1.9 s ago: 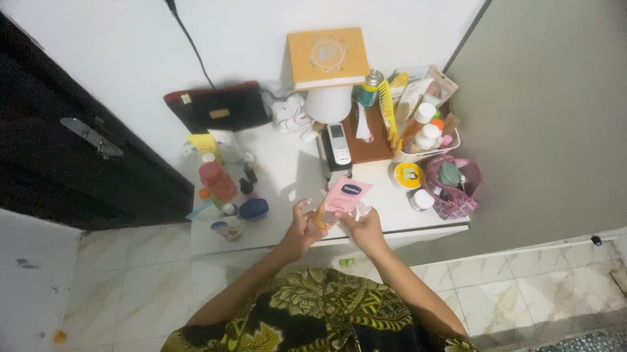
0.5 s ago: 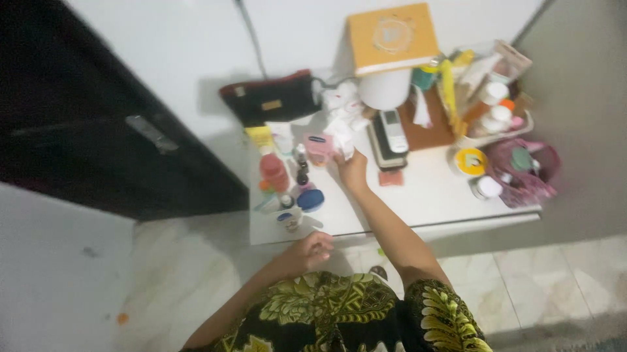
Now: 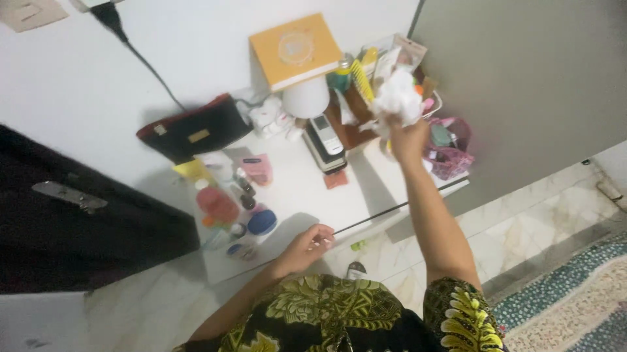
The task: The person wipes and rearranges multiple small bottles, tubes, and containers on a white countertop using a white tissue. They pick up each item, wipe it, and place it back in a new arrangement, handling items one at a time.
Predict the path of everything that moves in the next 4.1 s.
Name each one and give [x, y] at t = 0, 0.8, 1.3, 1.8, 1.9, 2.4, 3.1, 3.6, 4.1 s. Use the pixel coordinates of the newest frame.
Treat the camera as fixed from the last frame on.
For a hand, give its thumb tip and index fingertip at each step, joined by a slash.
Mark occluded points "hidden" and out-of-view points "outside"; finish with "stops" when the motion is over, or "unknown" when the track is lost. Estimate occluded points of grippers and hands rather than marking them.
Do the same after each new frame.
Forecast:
white tissue: [397, 98] [380, 41] [409, 14] [360, 134] [350, 151] [287, 219] [345, 166] [352, 202] [291, 171]
white lotion tube: [386, 65] [387, 71] [403, 41] [347, 179] [335, 196] [314, 200] [323, 208] [330, 197] [286, 168]
left hand: [329, 245]/[331, 231] [316, 211]/[316, 203] [322, 214]/[324, 211] [332, 222]/[319, 186] [330, 228]/[327, 200] [310, 238]/[312, 220] [311, 240]/[311, 212] [319, 222]/[304, 200] [323, 225]/[319, 219]
right hand: [388, 117]/[397, 103] [400, 48]/[397, 50] [427, 30]/[426, 24] [368, 154]/[368, 140] [357, 166]/[355, 151] [303, 244]/[289, 223] [358, 181]/[353, 179] [319, 218]/[330, 209] [288, 191]/[300, 180]

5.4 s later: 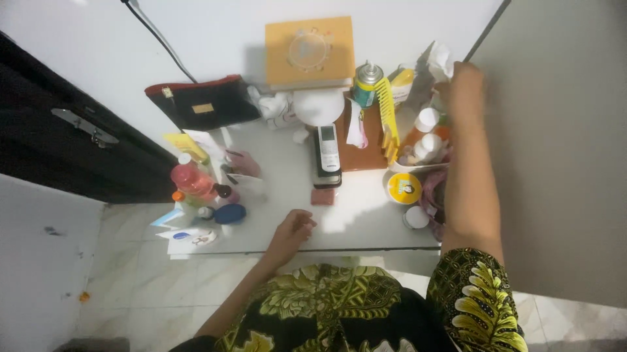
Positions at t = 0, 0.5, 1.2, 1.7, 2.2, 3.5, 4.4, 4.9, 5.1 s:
white tissue: [440, 62] [397, 79] [410, 85] [392, 156] [292, 200] [299, 236] [360, 209] [380, 123] [393, 114]
white lotion bottle with yellow cap: [401, 83] [401, 92] [401, 105] [358, 194] [299, 238] [284, 229] [266, 212] [261, 210] [262, 208]
yellow comb: [387, 112] [387, 112] [387, 112] [387, 112] [387, 112] [387, 112] [387, 112] [387, 112] [375, 102]
left hand: [310, 224]/[311, 218] [303, 223]/[304, 214] [307, 221]/[310, 213] [340, 222]/[334, 194] [303, 241]/[308, 219] [290, 258]/[286, 209] [268, 219]/[262, 200] [265, 214]/[259, 198] [264, 215]/[257, 198]
right hand: [440, 87]/[451, 79] [407, 88]/[404, 69] [414, 102]/[414, 87] [370, 184]/[383, 156] [297, 220]/[307, 197] [289, 243]/[288, 250] [362, 195]/[364, 202] [375, 133]/[378, 122] [372, 131]/[373, 120]

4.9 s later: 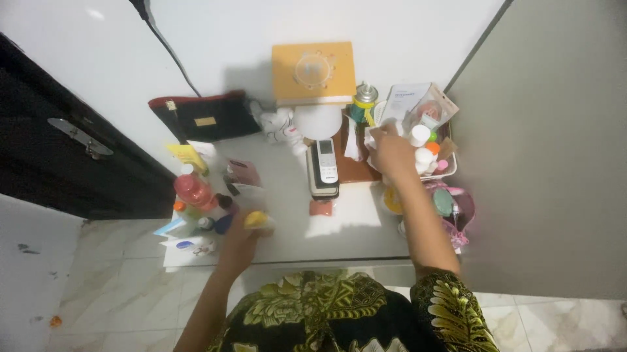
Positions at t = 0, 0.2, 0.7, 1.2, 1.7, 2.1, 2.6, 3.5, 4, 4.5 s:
white tissue: [374, 139] [385, 130] [390, 143] [302, 217] [321, 201] [297, 252] [329, 210] [336, 178] [374, 221] [383, 233]
yellow comb: [370, 118] [369, 119] [405, 117] [312, 228] [287, 244] [278, 252] [311, 210] [294, 198] stops
left hand: [264, 226]/[257, 211] [262, 228]/[255, 211] [291, 244]/[292, 239] [309, 251]/[313, 244] [291, 266]/[295, 262] [284, 267]/[288, 269] [264, 271]/[276, 261] [269, 270]/[280, 261] [341, 230]/[344, 222] [388, 169]/[387, 144]
right hand: [370, 148]/[372, 138] [367, 146]/[367, 136] [394, 136]/[394, 129] [314, 209]/[315, 202] [336, 205]/[335, 199] [283, 251]/[282, 259] [311, 207]/[333, 213] [339, 187]/[342, 180] [378, 236]/[381, 224] [393, 242]/[389, 233]

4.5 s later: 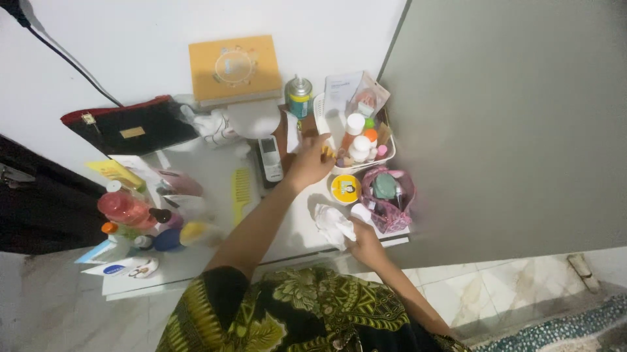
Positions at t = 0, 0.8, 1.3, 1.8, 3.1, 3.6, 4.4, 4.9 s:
white tissue: [334, 225] [336, 223] [321, 225] [318, 232] [323, 230] [323, 230] [346, 225] [367, 222]
orange hair claw clip: [328, 152] [324, 146] [251, 174] [239, 181] [233, 186] stops
left hand: [334, 160]/[329, 134] [317, 152]/[311, 140] [246, 189]/[236, 177] [239, 193]/[227, 184] outside outside [337, 136]/[338, 120] [352, 129]/[353, 108]
right hand: [344, 232]/[339, 224] [346, 229]/[342, 223] [334, 231]/[328, 225] [330, 236]/[326, 235] [337, 241]/[330, 229] [336, 242]/[331, 229] [354, 235]/[352, 227] [373, 232]/[373, 224]

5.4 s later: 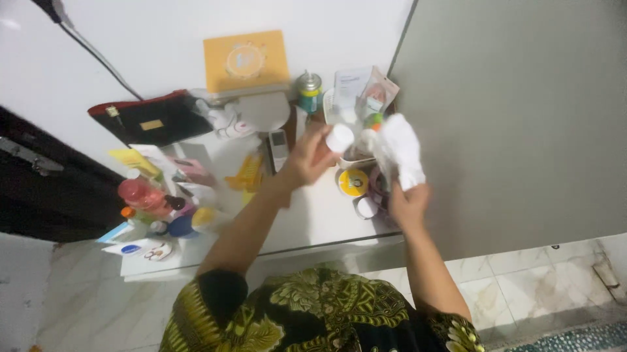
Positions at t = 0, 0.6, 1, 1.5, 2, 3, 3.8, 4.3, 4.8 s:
white tissue: [400, 152] [345, 162] [297, 190] [312, 184] [322, 202] [330, 195] [297, 217] [306, 219] [328, 209]
peach bottle with white cap: [329, 149] [315, 199] [313, 209] [311, 223] [291, 192] [310, 206] [275, 212] [271, 214] [259, 205]
left hand: [340, 155]/[336, 131] [320, 187]/[320, 176] [315, 179]/[318, 179] [304, 172]/[312, 174] [258, 164]/[289, 156] [308, 207]/[303, 190] [283, 217]/[277, 192] [280, 217]/[271, 195] [269, 207]/[259, 190]
right hand: [393, 179]/[394, 168] [354, 181]/[351, 170] [314, 217]/[301, 191] [321, 198]/[318, 176] [321, 222]/[317, 219] [294, 218]/[303, 194] [268, 233]/[267, 226] [292, 229]/[301, 222] [311, 218]/[329, 192]

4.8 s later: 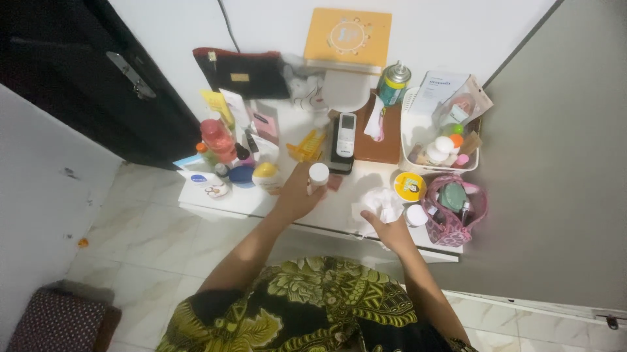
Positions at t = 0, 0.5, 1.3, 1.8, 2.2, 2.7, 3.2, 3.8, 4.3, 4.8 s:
white tissue: [379, 206] [379, 203] [472, 134] [453, 129] [478, 145] [421, 170] [336, 178] [312, 204] [312, 259] [232, 196]
peach bottle with white cap: [316, 180] [314, 174] [307, 170] stops
white Caladine bottle: [438, 151] [438, 151] [438, 151] [433, 156] [430, 160] [349, 201] [303, 204] [296, 216] [285, 234] [215, 166]
left hand: [324, 185]/[318, 166] [319, 180]/[312, 164] [336, 200]/[332, 182] [341, 214]/[347, 196] [354, 212]/[356, 188] [347, 224]/[350, 198] [300, 217]/[314, 197] [298, 214]/[319, 195] [270, 248]/[287, 229] [201, 188]/[217, 163]
right hand: [361, 209]/[384, 191] [363, 204]/[380, 194] [453, 145]/[480, 138] [435, 144]/[461, 130] [446, 159]/[474, 142] [397, 165]/[419, 162] [333, 183]/[339, 172] [305, 227]/[315, 203] [288, 256]/[299, 240] [199, 192]/[219, 172]

